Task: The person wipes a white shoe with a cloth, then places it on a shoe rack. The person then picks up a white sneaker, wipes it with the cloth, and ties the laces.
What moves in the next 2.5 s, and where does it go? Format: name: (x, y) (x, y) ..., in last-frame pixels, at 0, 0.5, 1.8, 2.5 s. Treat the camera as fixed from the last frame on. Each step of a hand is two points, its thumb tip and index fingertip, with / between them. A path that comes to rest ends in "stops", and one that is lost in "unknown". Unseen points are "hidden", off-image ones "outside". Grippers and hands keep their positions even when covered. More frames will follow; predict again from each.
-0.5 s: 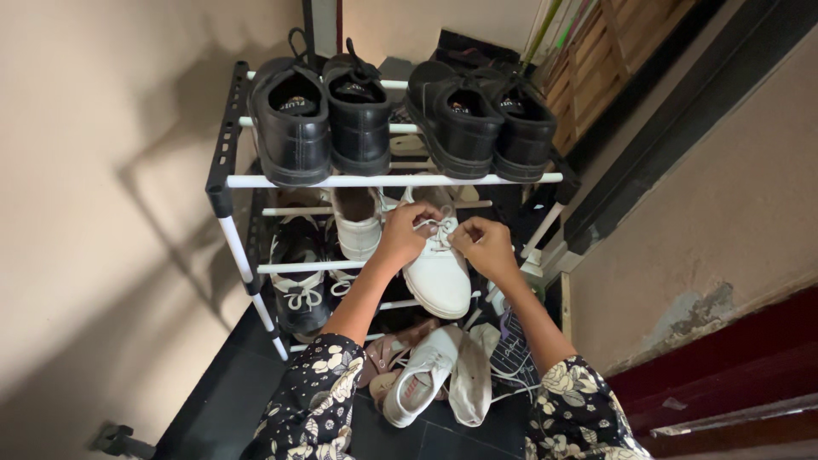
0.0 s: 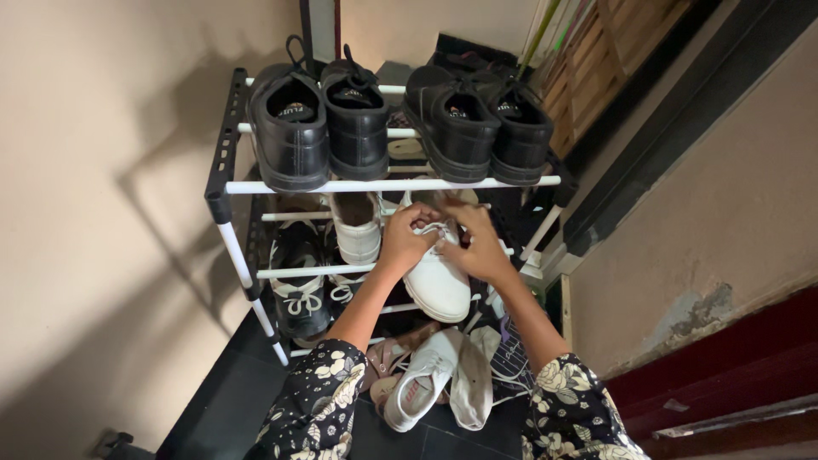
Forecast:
left hand: (442, 234)/(438, 219) (435, 224)/(434, 215) (392, 248)/(403, 240) (439, 228)/(444, 222)
right hand: (445, 245)/(450, 211) (447, 230)/(450, 218) stops

